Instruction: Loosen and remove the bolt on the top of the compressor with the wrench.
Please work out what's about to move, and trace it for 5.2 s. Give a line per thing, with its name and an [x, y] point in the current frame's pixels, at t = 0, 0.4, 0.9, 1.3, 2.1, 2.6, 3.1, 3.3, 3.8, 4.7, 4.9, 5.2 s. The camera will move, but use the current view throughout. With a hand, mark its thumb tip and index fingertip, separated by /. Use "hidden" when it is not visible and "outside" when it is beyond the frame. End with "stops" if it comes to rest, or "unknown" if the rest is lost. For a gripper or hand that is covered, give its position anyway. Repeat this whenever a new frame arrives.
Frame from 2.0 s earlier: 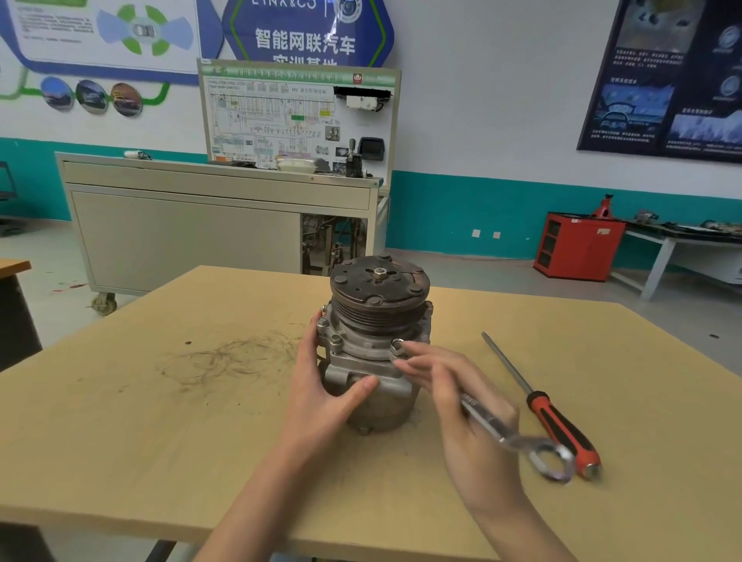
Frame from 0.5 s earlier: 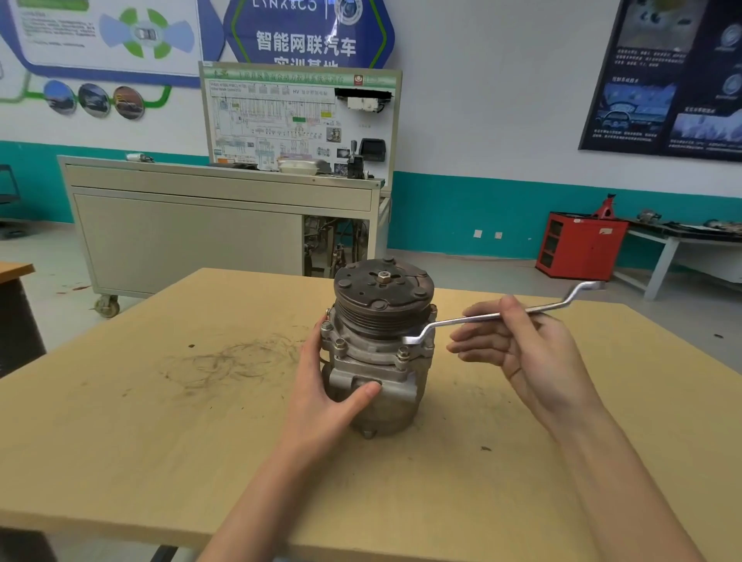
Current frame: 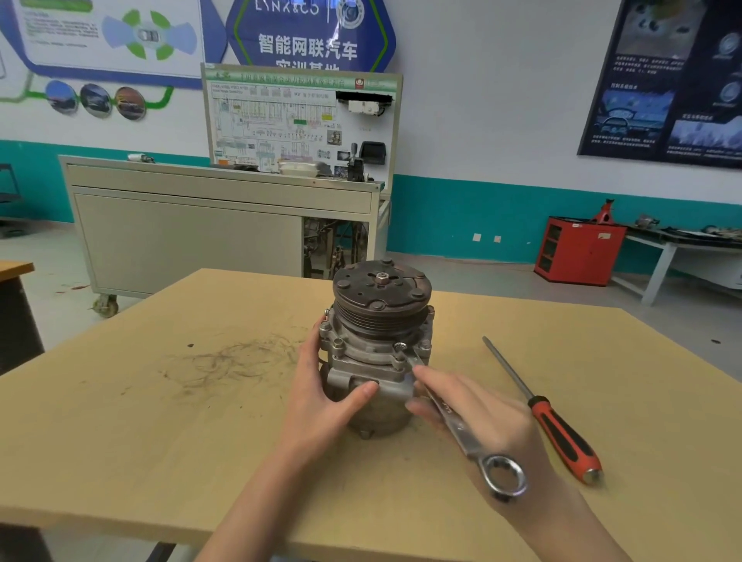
silver offset ring wrench: [454, 424] [501, 342] [497, 326] [506, 387] [404, 335] [514, 296] [482, 403] [484, 416] [488, 332] [394, 416] [339, 422] [455, 417]
left hand: [377, 381]/[328, 315] [376, 383]/[326, 315] [373, 381]/[327, 315] [372, 380]/[326, 318] [371, 382]/[327, 320] [373, 381]/[326, 318] [372, 381]/[329, 318] [372, 380]/[327, 317] [371, 382]/[325, 318] [377, 380]/[326, 319] [362, 368]/[328, 317] [367, 378]/[325, 321]
right hand: [414, 392]/[415, 369] [474, 327]/[455, 330] [464, 305]/[441, 316] [468, 349]/[445, 358] [384, 347]/[408, 351] [475, 289]/[442, 296] [438, 367]/[414, 345] [439, 389]/[414, 368] [478, 316]/[471, 315] [397, 365]/[398, 360] [382, 369]/[374, 371] [413, 375]/[405, 374]

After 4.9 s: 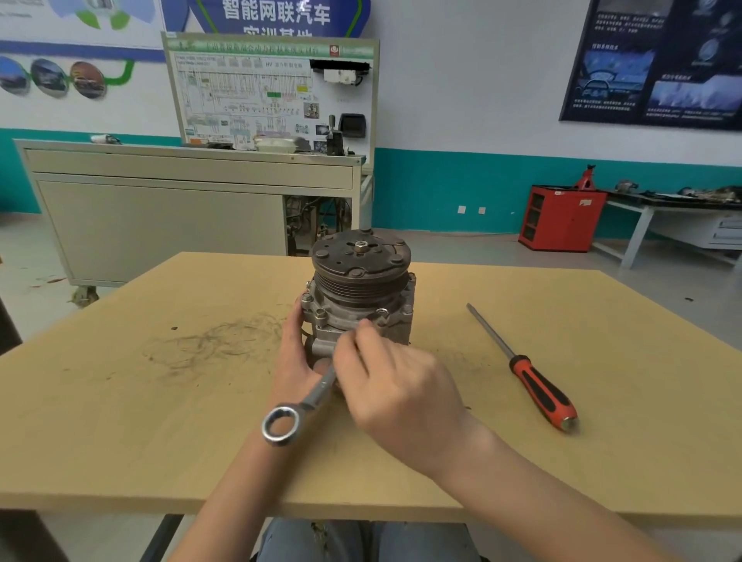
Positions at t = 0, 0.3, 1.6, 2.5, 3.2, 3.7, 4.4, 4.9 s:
silver offset ring wrench: [322, 386] [435, 373] [332, 384] [396, 300] [437, 278] [389, 287] [476, 298] [477, 344]
small metal bolt: [381, 316] [381, 317] [381, 316] hidden [381, 315] [414, 323] [457, 333] [470, 379]
left hand: [346, 337]/[309, 289] [351, 346]/[307, 294] [355, 344]/[316, 294] [352, 349]/[307, 296] [352, 347]/[305, 291] [354, 349]/[304, 295] [409, 354]/[295, 285] [376, 351]/[285, 262]
right hand: [361, 333]/[355, 336] [393, 336]/[386, 337] [359, 328]/[358, 328] [363, 297]/[383, 301] [439, 263]/[424, 272] [365, 317]/[375, 308] [453, 320]/[458, 326] [468, 364]/[486, 370]

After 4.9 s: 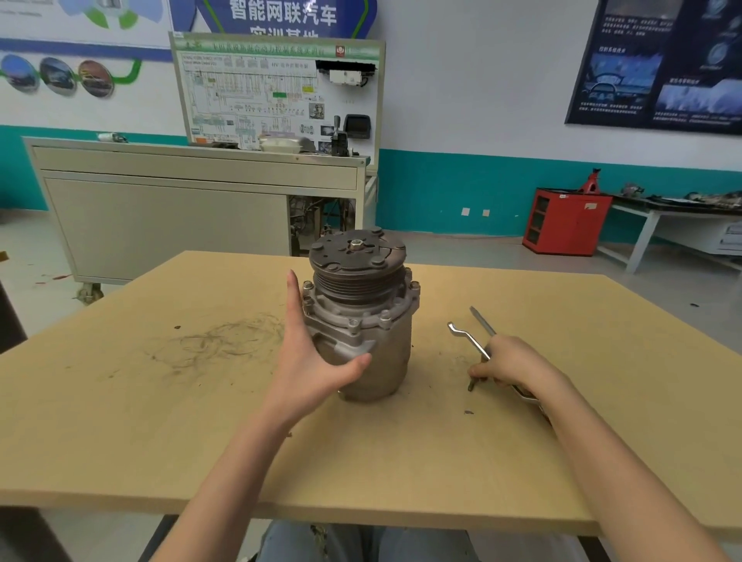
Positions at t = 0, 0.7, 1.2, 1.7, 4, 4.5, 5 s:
silver offset ring wrench: [480, 349] [422, 335] [311, 369] [427, 374] [428, 268] [322, 313] [402, 353]
small metal bolt: [473, 384] [465, 393] [452, 406] stops
left hand: [379, 354]/[289, 264] [367, 355]/[294, 284] [359, 351]/[312, 293] [363, 356]/[297, 290] [366, 356]/[300, 288] [363, 353]/[306, 294] [370, 358]/[305, 290]
right hand: [471, 368]/[489, 375] [390, 308]/[390, 294] [347, 334]/[337, 327] [399, 340]/[383, 334] [428, 260]/[414, 265] [346, 291]/[353, 297] [369, 328]/[368, 320]

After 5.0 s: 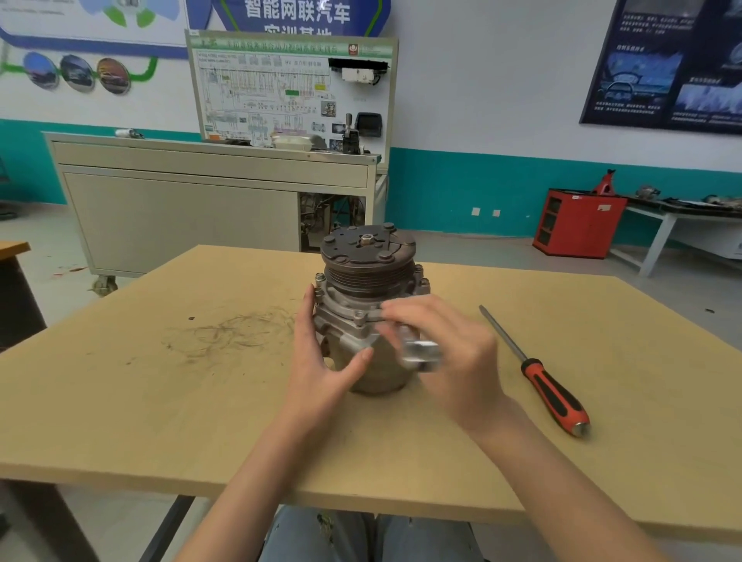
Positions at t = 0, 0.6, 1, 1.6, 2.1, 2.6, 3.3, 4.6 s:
silver offset ring wrench: [413, 345] [444, 266] [369, 263] [477, 285] [452, 260] [320, 340] [446, 271] [313, 358]
left hand: [380, 350]/[317, 283] [374, 347]/[312, 280] [374, 346]/[315, 281] [373, 347]/[314, 282] [375, 349]/[313, 280] [372, 344]/[317, 280] [372, 347]/[311, 282] [368, 343]/[344, 305]
right hand: [381, 319]/[380, 313] [449, 251]/[429, 257] [366, 281]/[379, 285] [457, 274]/[452, 265] [460, 239]/[444, 249] [349, 307]/[354, 318] [446, 260]/[428, 269] [353, 309]/[348, 325]

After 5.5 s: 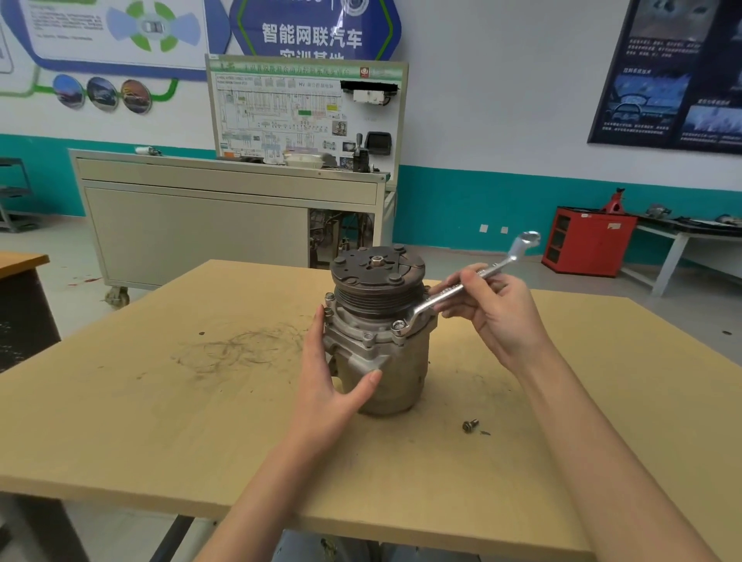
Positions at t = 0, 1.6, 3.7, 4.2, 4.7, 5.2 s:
silver offset ring wrench: [461, 286] [317, 379] [455, 299] [430, 311] [463, 326] [496, 342]
left hand: [382, 370]/[322, 303] [364, 357]/[349, 322] [384, 369]/[321, 303] [382, 368]/[323, 302] unknown
right hand: [461, 272]/[444, 281] [375, 328]/[364, 344] [454, 287]/[438, 294] [396, 312]/[406, 307] unknown

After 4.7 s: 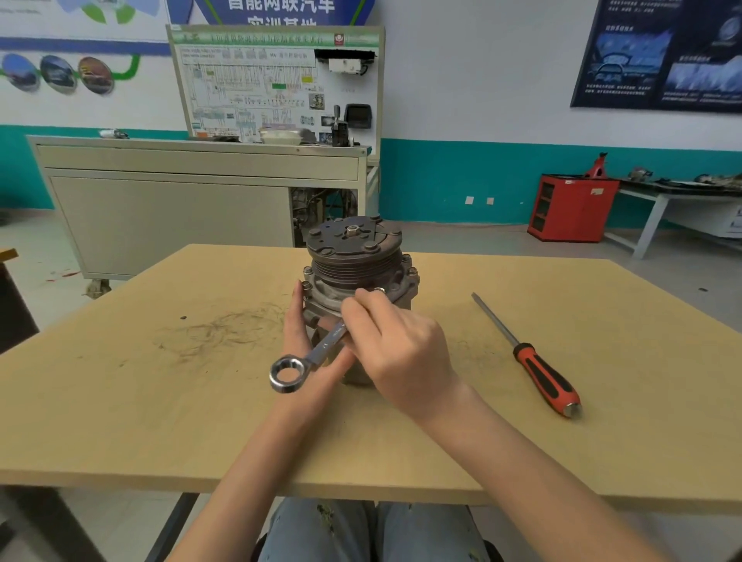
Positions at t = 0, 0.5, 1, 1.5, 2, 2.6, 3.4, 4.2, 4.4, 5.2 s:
silver offset ring wrench: [438, 289] [471, 302] [457, 236] [312, 336] [402, 350] [458, 238] [393, 339] [464, 238] [322, 306] [426, 252]

